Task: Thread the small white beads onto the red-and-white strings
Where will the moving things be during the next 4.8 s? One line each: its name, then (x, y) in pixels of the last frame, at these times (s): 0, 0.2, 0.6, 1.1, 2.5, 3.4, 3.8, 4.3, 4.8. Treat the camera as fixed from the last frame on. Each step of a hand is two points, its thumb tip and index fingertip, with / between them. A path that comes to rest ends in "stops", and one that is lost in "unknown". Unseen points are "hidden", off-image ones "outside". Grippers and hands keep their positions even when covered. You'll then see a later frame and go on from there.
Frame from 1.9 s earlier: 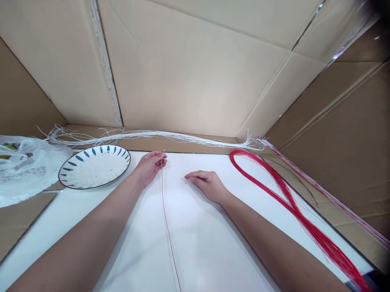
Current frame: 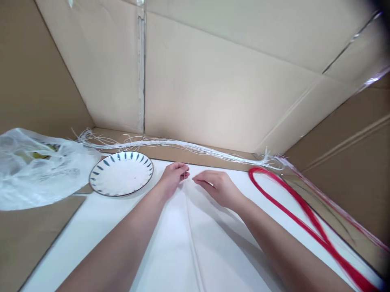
thin red-and-white string: (190, 227) (186, 224) (190, 213) (190, 212) (190, 216) (189, 218) stops
left hand: (186, 160)/(188, 160) (188, 163)/(188, 166) (198, 169)/(194, 170) (197, 170)/(194, 172) stops
right hand: (196, 180)/(190, 183) (217, 192)/(213, 195) (220, 187)/(212, 188) (222, 197)/(217, 195) (220, 198)/(220, 201) (218, 198)/(217, 201) (219, 200)/(217, 198) (216, 200)/(214, 200) (218, 199)/(218, 199)

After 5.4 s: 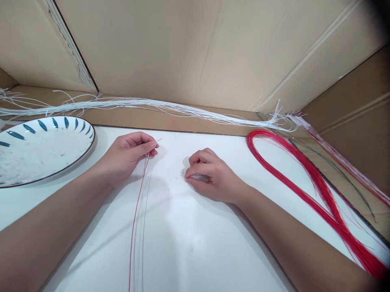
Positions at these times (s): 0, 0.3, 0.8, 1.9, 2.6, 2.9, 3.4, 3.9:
thin red-and-white string: (135, 213) (137, 209) (137, 209) (138, 213) (138, 220) (140, 224) (142, 224) (146, 223)
right hand: (189, 178)/(186, 182) (187, 174)/(182, 170) (188, 172)/(182, 174) (177, 180)/(169, 182) (169, 186)/(163, 175) (171, 184)/(163, 187) (171, 194)/(162, 197) (174, 193)/(163, 196)

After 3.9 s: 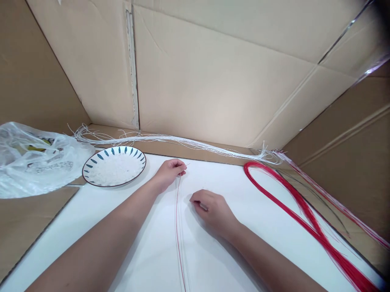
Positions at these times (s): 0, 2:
thin red-and-white string: (176, 225) (173, 211)
right hand: (200, 200)/(192, 201) (182, 171)/(181, 175)

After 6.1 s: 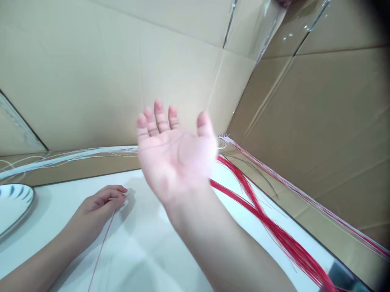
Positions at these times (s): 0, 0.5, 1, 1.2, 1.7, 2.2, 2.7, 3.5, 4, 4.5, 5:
thin red-and-white string: hidden (104, 261) (106, 270) (102, 271) (98, 279) (101, 277) (101, 272) (98, 275) (97, 285) (99, 279) (101, 273)
small white bead: hidden hidden hidden hidden hidden hidden (145, 208) (131, 207) (132, 204) stops
right hand: (204, 121)/(179, 113) (127, 146)/(119, 174) (107, 205)/(92, 199) (153, 192)/(151, 192) (152, 207)/(149, 208) (154, 207)/(147, 208) (150, 208)/(147, 210) (131, 209)/(131, 205) (131, 206)/(131, 204) stops

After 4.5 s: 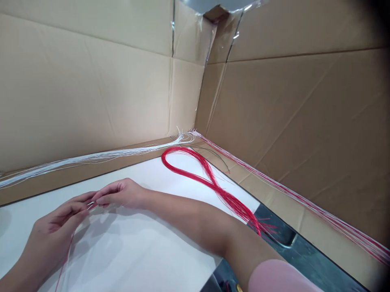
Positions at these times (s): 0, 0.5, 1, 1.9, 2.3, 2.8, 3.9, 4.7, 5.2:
thin red-and-white string: (65, 265) (66, 260) (67, 255) stops

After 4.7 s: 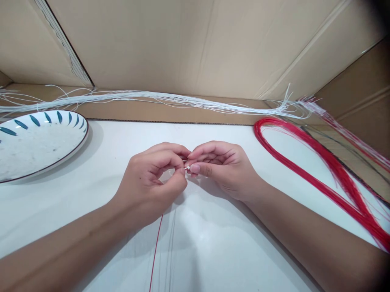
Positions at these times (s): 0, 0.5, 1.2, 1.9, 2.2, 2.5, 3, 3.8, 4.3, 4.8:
thin red-and-white string: (161, 223) (161, 223) (161, 223) (170, 220) (172, 217) (169, 218) (176, 219) (184, 220) stops
small white bead: (188, 167) (187, 168) (188, 168) (192, 163) (193, 159) (191, 160) (198, 166) (194, 171) (193, 170) (192, 169)
left hand: (184, 169)/(186, 181) (181, 169)/(187, 179) (181, 169)/(190, 179) (189, 166)/(194, 176) (192, 162)/(195, 171) (191, 162)/(191, 173) (190, 166)/(194, 178) (189, 174)/(192, 186) stops
right hand: (188, 169)/(192, 160) (187, 170)/(192, 162) (187, 169)/(194, 163) (193, 166)/(199, 157) (194, 160)/(203, 151) (191, 161)/(200, 151) (196, 164)/(203, 154) (195, 170)/(199, 159) (192, 169)/(200, 158) (192, 168)/(198, 159)

